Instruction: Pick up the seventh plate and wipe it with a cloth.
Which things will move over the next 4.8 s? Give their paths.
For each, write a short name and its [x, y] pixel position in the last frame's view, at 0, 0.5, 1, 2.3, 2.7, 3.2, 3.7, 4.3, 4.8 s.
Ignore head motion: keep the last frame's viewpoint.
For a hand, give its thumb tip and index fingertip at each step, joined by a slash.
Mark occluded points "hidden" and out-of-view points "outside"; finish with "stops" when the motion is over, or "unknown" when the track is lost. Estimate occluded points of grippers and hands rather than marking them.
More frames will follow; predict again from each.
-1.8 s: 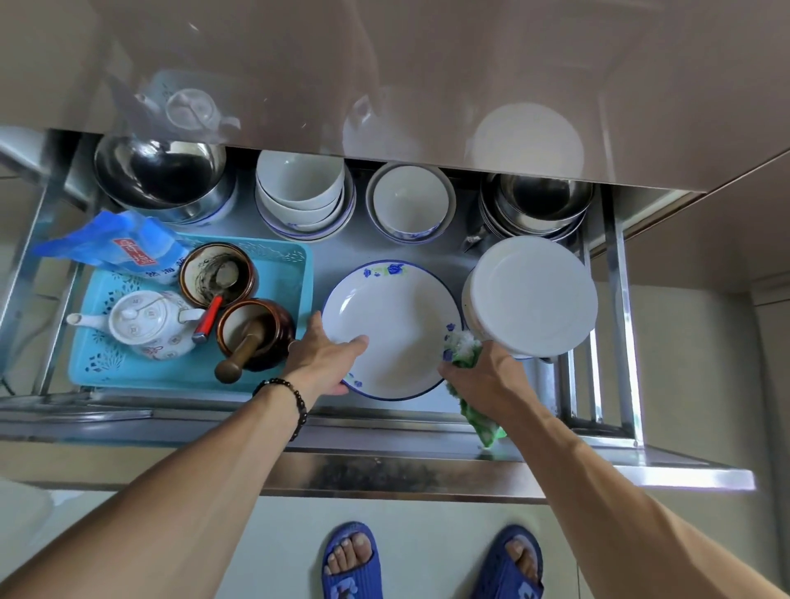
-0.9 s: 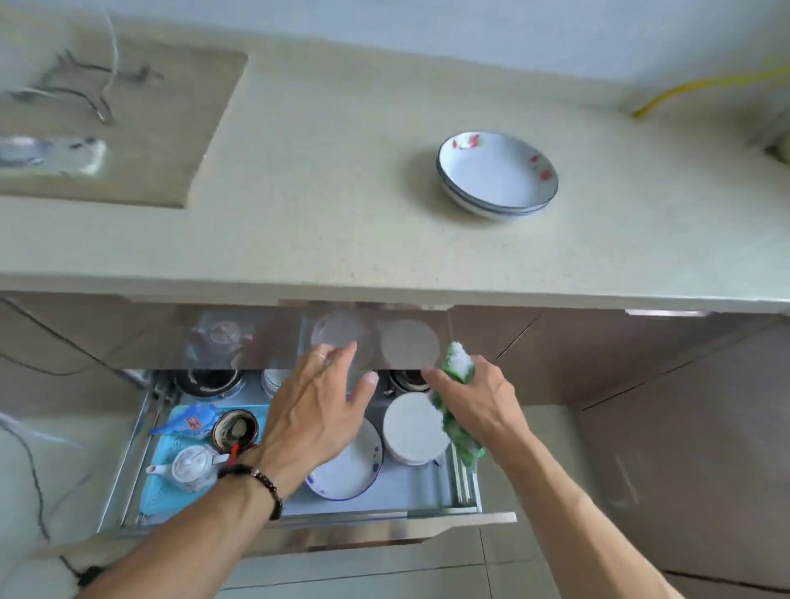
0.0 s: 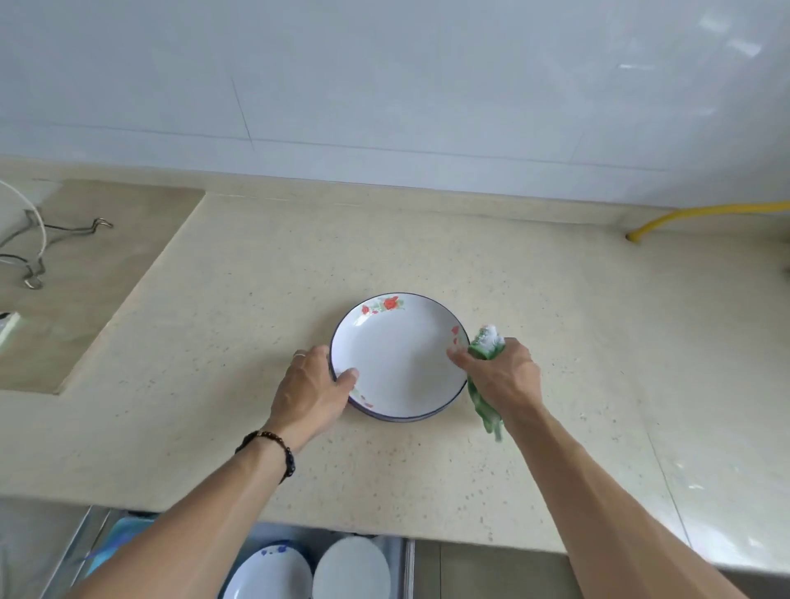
white plate with red flowers: [400, 354] [399, 352] [491, 341] outside outside outside outside outside outside
green and white cloth: [485, 377] [478, 376] [595, 394] outside outside outside outside hidden hidden
left hand: [356, 369]/[339, 367] [342, 371]/[333, 351] [415, 344]/[403, 300] outside outside outside outside outside unknown
right hand: [450, 344]/[476, 362] [453, 364]/[469, 360] [564, 372]/[566, 366] outside outside outside outside unknown

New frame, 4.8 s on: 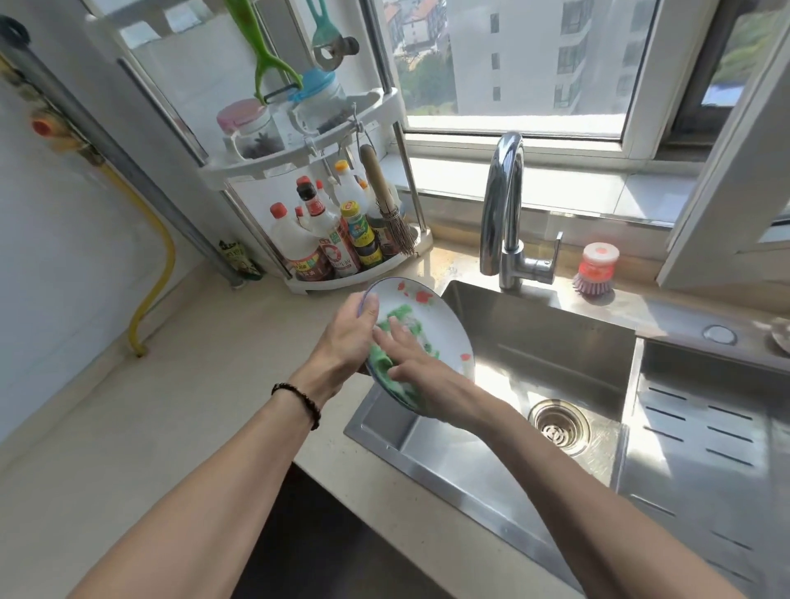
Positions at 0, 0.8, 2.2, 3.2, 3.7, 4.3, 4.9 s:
white plate with red flowers: [416, 345] [394, 333] [374, 308] [363, 330] [352, 326] [358, 317] [361, 319]
green and white cloth: [397, 352] [419, 359] [383, 332] [408, 343] [384, 351] [378, 341] [359, 343]
left hand: [370, 291]/[388, 296] [337, 290]/[355, 300] [317, 292]/[320, 277] [310, 300]/[325, 296] [291, 310]/[283, 291] [291, 293]/[292, 276] [301, 316]/[285, 298]
right hand: [383, 369]/[368, 324] [416, 410]/[393, 340] [392, 379]/[365, 330] [423, 374]/[398, 347] [378, 406]/[357, 347] [379, 393]/[357, 336] [363, 385]/[343, 361]

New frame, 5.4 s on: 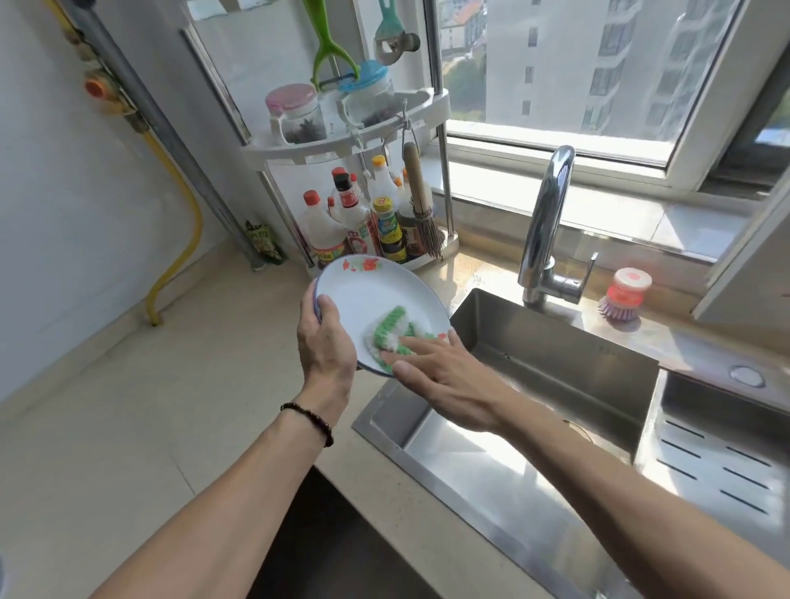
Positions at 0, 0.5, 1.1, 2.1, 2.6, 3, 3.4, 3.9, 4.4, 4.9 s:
white plate with red flowers: [383, 316] [397, 346] [401, 353] [415, 376] [409, 382] [400, 379] [408, 356] [407, 371] [410, 361] [413, 370]
green and white cloth: [397, 336] [439, 331] [446, 342] [448, 330] [424, 312] [409, 312] [456, 342] [415, 316] [439, 324] [464, 330]
left hand: [320, 293]/[321, 273] [336, 303]/[357, 293] [338, 307]/[366, 308] [432, 381]/[423, 338] [428, 376]/[423, 335] [420, 371]/[413, 334] [416, 367]/[411, 323] [440, 369]/[432, 325] [427, 354]/[410, 313] [422, 369]/[418, 326]
right hand: [401, 354]/[381, 350] [430, 365]/[417, 333] [433, 362]/[418, 345] [446, 343]/[429, 311] [421, 320]/[403, 292] [408, 320]/[387, 299] [457, 292]/[433, 307] [411, 294]/[395, 302] [448, 271]/[420, 285] [440, 289]/[436, 315]

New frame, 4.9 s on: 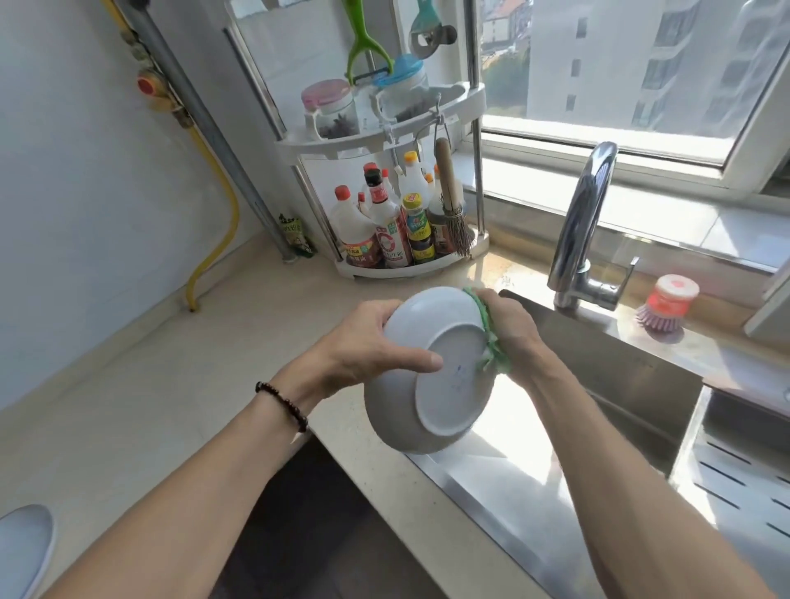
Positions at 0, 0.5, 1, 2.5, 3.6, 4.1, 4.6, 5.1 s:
white plate with red flowers: [432, 369] [432, 358] [439, 337] [430, 371] [410, 356] [394, 342] [382, 320] [416, 355]
green and white cloth: [488, 331] [445, 305] [492, 320] [486, 324] [432, 346] [419, 365] [415, 360] [458, 316]
left hand: [441, 369]/[439, 325] [460, 355]/[446, 308] [458, 348]/[451, 294] [450, 357]/[440, 313] [418, 335]/[402, 303] [396, 322]/[375, 302] [385, 300]/[354, 287] [426, 352]/[411, 308]
right hand: [465, 288]/[460, 315] [451, 276]/[425, 279] [493, 272]/[467, 291] [469, 276]/[461, 313] [438, 311]/[439, 278] [424, 339]/[416, 313] [417, 338]/[421, 303] [462, 270]/[433, 298]

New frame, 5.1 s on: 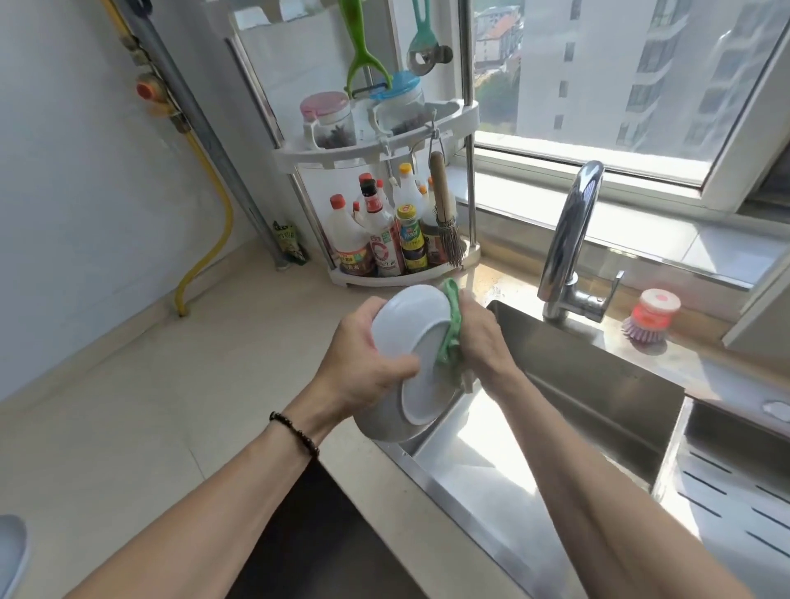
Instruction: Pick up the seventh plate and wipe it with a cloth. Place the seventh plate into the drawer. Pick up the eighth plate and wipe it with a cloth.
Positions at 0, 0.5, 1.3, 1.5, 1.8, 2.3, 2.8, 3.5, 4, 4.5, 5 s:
white plate with red flowers: [410, 362] [381, 381] outside outside outside outside outside outside outside stops
green and white cloth: [451, 325] [382, 317] outside outside outside outside outside outside outside outside outside
left hand: [419, 359]/[406, 316] [399, 369]/[388, 331] outside outside outside outside outside outside outside outside outside
right hand: [455, 280]/[426, 306] [387, 318]/[364, 297] outside outside outside outside outside outside outside outside outside

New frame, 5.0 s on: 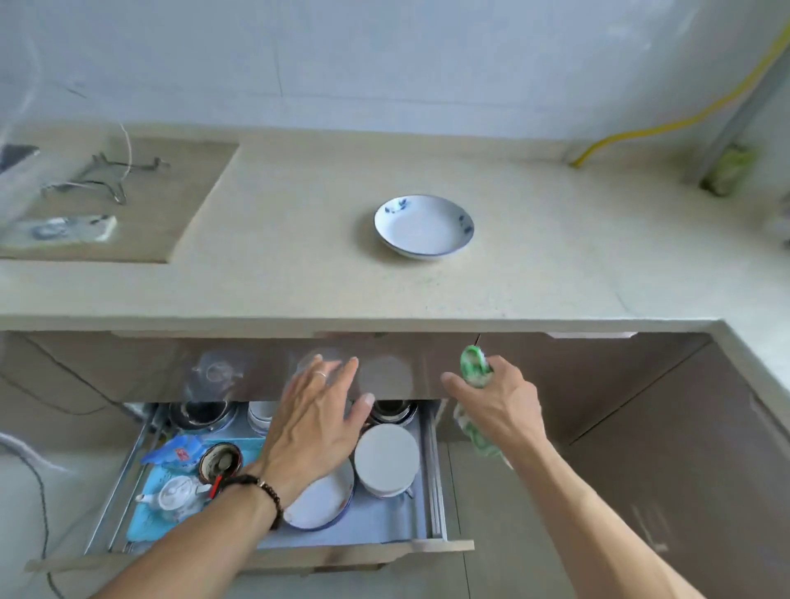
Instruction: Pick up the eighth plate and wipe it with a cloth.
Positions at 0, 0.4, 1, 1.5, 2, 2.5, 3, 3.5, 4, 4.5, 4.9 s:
white plate with blue flowers: [423, 226] [423, 226] [422, 230] [498, 194] [768, 234] outside outside outside outside outside outside
green and white cloth: [475, 395] [488, 263] [472, 251] [556, 225] outside outside outside outside outside outside outside
left hand: [369, 391]/[352, 354] [382, 245]/[364, 224] [385, 237]/[381, 231] [451, 196]/[455, 187] [726, 211]/[695, 207] outside outside outside outside outside outside
right hand: [443, 371]/[467, 381] [465, 235]/[483, 247] [465, 246]/[468, 240] [550, 218]/[549, 209] outside outside outside outside outside outside outside

